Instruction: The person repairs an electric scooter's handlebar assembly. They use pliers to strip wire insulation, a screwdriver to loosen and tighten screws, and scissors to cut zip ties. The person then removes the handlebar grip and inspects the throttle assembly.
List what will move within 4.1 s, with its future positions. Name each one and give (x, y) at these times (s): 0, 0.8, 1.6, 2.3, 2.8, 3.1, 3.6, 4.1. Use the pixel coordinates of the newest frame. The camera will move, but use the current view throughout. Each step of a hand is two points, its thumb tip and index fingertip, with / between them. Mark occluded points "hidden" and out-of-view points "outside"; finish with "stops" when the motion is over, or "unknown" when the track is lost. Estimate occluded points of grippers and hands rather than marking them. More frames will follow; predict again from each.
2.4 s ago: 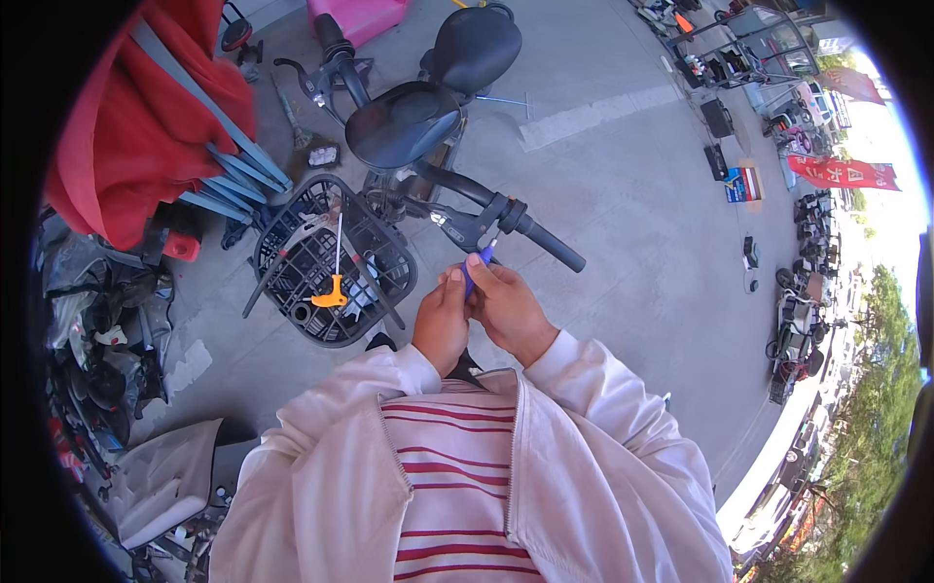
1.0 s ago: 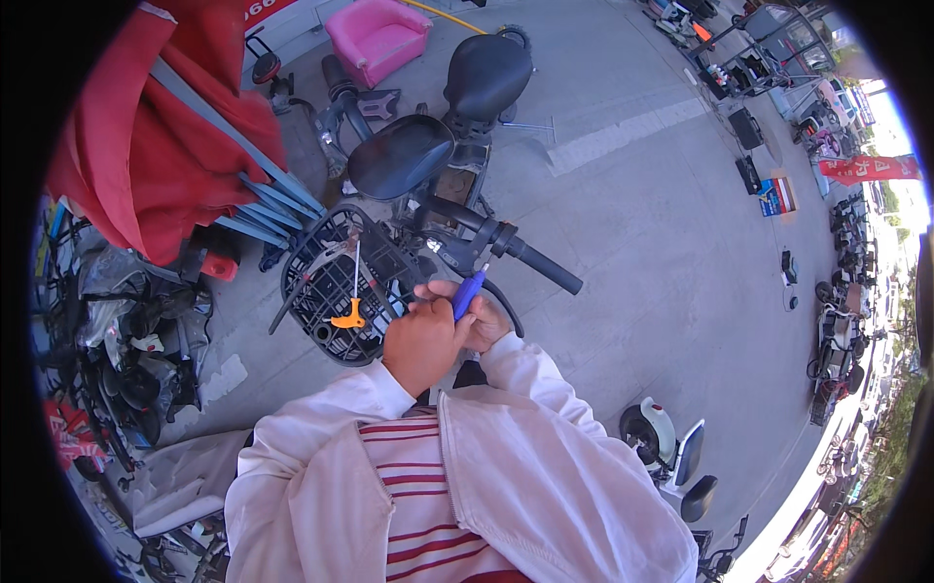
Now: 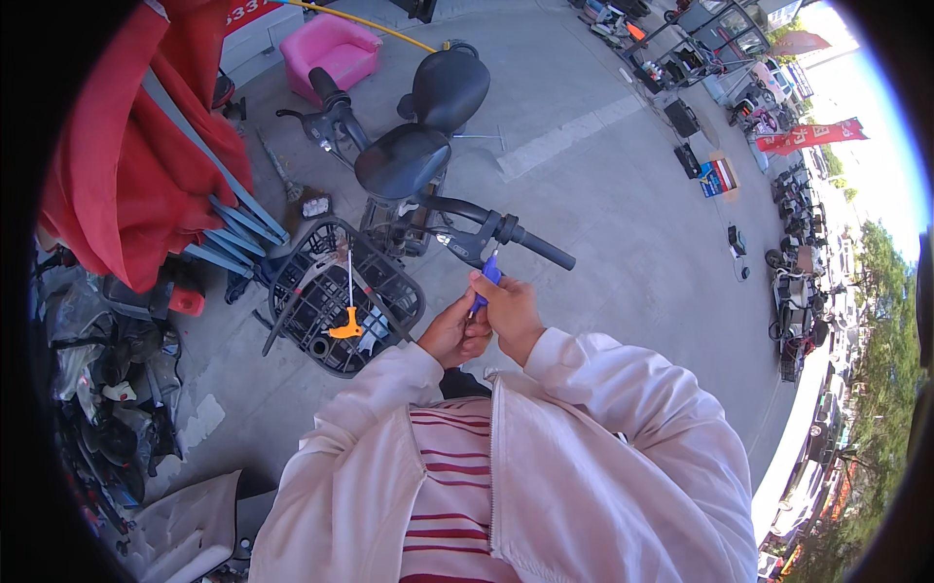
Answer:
left hand: (467, 285)/(475, 318) (489, 301)/(463, 302) (469, 278)/(471, 309) (467, 280)/(475, 310) (484, 301)/(457, 306) (480, 298)/(462, 296) (473, 280)/(483, 310) (484, 302)/(464, 293)
right hand: (475, 275)/(474, 296) (495, 275)/(468, 279) (489, 263)/(440, 276) (494, 272)/(449, 279) (493, 273)/(457, 275) (491, 275)/(462, 277) (498, 269)/(460, 287) (494, 274)/(462, 274)

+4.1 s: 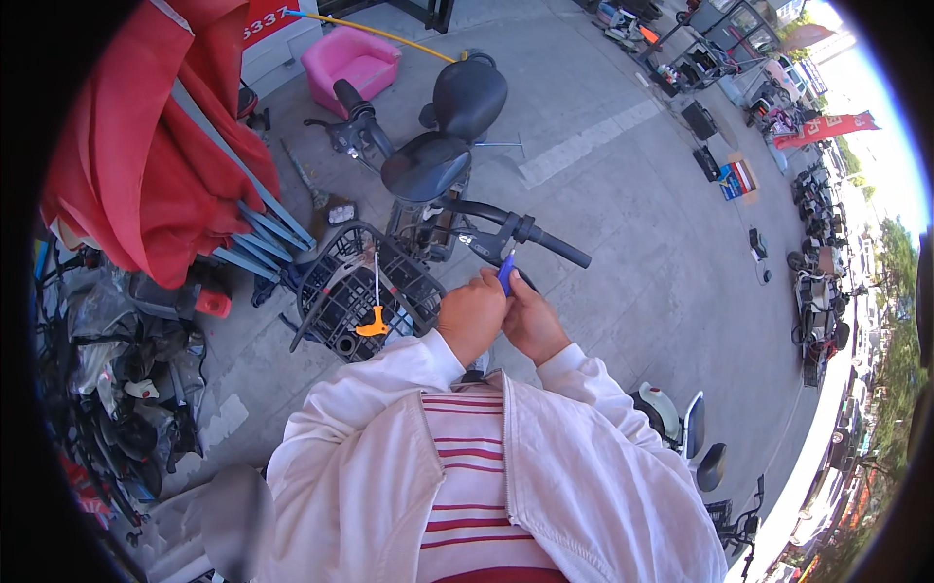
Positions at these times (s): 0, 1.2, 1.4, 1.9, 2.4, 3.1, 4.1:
blue T-handle hex key: (505, 274) (499, 273) (505, 263) (491, 263) (460, 289) (437, 352) (343, 279)
left hand: (506, 299)/(487, 290) (501, 285)/(490, 290) (514, 262)/(509, 283) (501, 267)/(486, 278) (471, 289)/(468, 310) (427, 348)/(449, 358) (351, 290)/(334, 280)
right hand: (514, 272)/(484, 272) (517, 231)/(522, 217) (518, 229)/(523, 215) (513, 231)/(524, 223) (517, 219)/(524, 214) (443, 341)/(439, 332) (517, 333)/(517, 336)

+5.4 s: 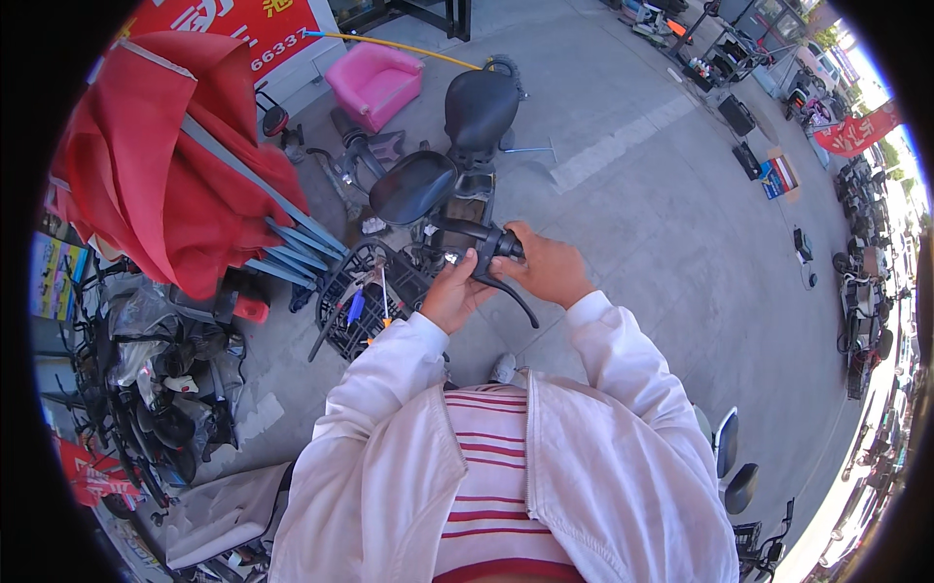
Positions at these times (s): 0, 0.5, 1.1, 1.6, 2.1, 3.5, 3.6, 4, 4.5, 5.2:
black electric scooter with basket: (430, 204) (430, 206) (428, 206) (437, 206) (447, 205) (454, 203) (454, 204) (451, 203) stops
left hand: (470, 250)/(485, 256) (477, 244)/(489, 257) (468, 250)/(485, 259) (446, 253)/(453, 253) (453, 259)/(460, 261) (422, 256)/(413, 240) (427, 257)/(422, 239) (426, 256)/(422, 238) (313, 341)/(318, 334) (567, 345)/(570, 346)
right hand: (499, 263)/(513, 229) (502, 255)/(515, 227) (517, 261)/(527, 238) (516, 257)/(527, 238) (513, 257)/(523, 233) (533, 263)/(544, 245) (532, 264)/(543, 245) (530, 260)/(541, 244) (597, 292)/(604, 276) (667, 341)/(668, 330)

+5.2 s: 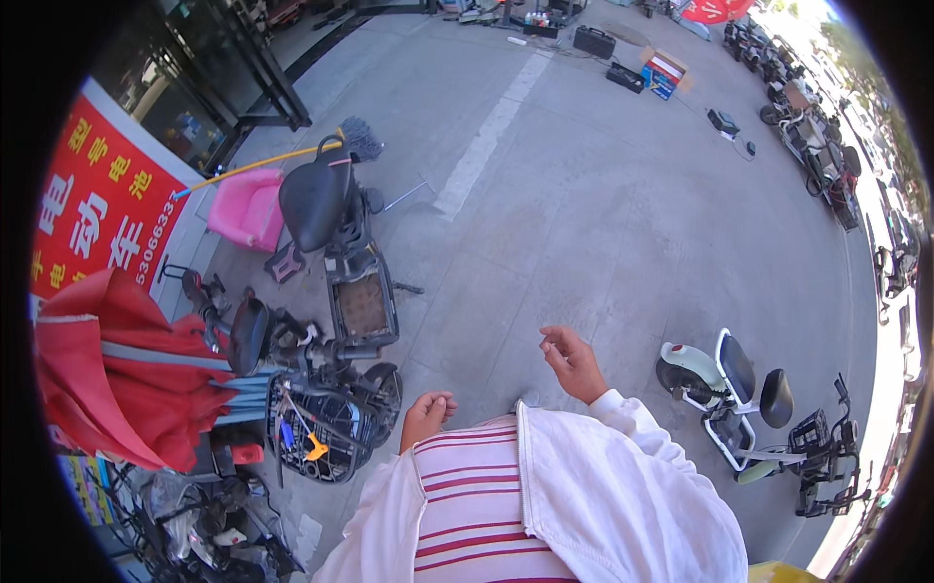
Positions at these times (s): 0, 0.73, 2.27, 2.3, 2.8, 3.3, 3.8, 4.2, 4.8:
left hand: (443, 398)/(451, 395) (577, 118)/(579, 124) outside outside outside outside outside stops
right hand: (546, 346)/(543, 333) (668, 153)/(664, 155) outside outside outside outside stops

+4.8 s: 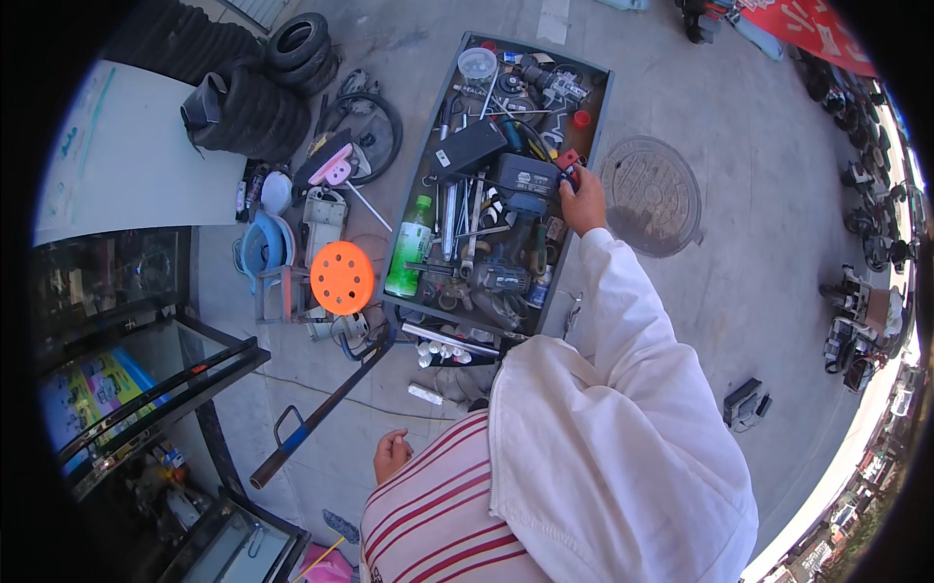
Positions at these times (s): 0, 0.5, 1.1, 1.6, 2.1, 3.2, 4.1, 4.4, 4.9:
black battery charger with cord: (467, 147) (467, 147) (467, 147) (467, 147) (467, 147) (459, 152) (524, 81) (504, 86) (504, 86)
left hand: (398, 437)/(404, 432) (395, 432)/(401, 427) (400, 436)/(406, 431) (406, 434)/(411, 430) (408, 437)/(414, 431) (413, 453)/(418, 450) (413, 438)/(419, 434) stops
right hand: (564, 180)/(574, 168) (548, 210)/(554, 195) (527, 191)/(532, 173) (525, 199)/(528, 177) (531, 200)/(530, 180) (464, 152)/(447, 132) (530, 108)/(532, 79) (536, 217)/(558, 193) (579, 319)/(587, 305)

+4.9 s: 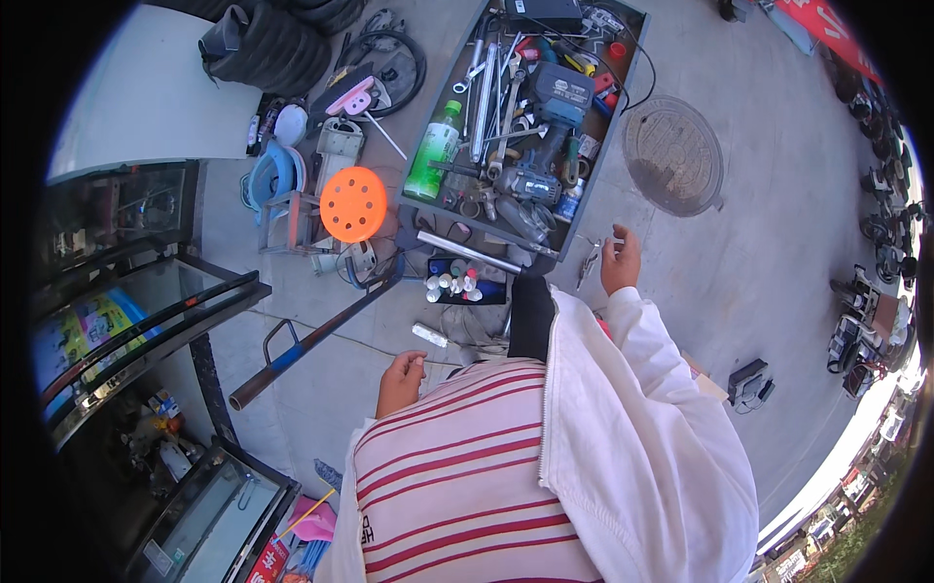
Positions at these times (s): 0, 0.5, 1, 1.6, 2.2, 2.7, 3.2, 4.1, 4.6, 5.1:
red and yellow handled screwdriver: hidden hidden hidden hidden hidden hidden (478, 330) (411, 562) outside outside
left hand: (420, 360)/(426, 357) (395, 426)/(398, 421) (430, 461)/(435, 456) (301, 431)/(273, 418) (234, 382)/(243, 379) (229, 405)/(237, 396) (268, 376)/(244, 369) outside outside outside
right hand: (608, 244)/(617, 229) (565, 411)/(571, 403) (542, 481)/(545, 477) (550, 446)/(550, 444) (510, 237)/(518, 222) (513, 192)/(524, 180) (486, 350)/(485, 334) (420, 563)/(416, 560) outside outside

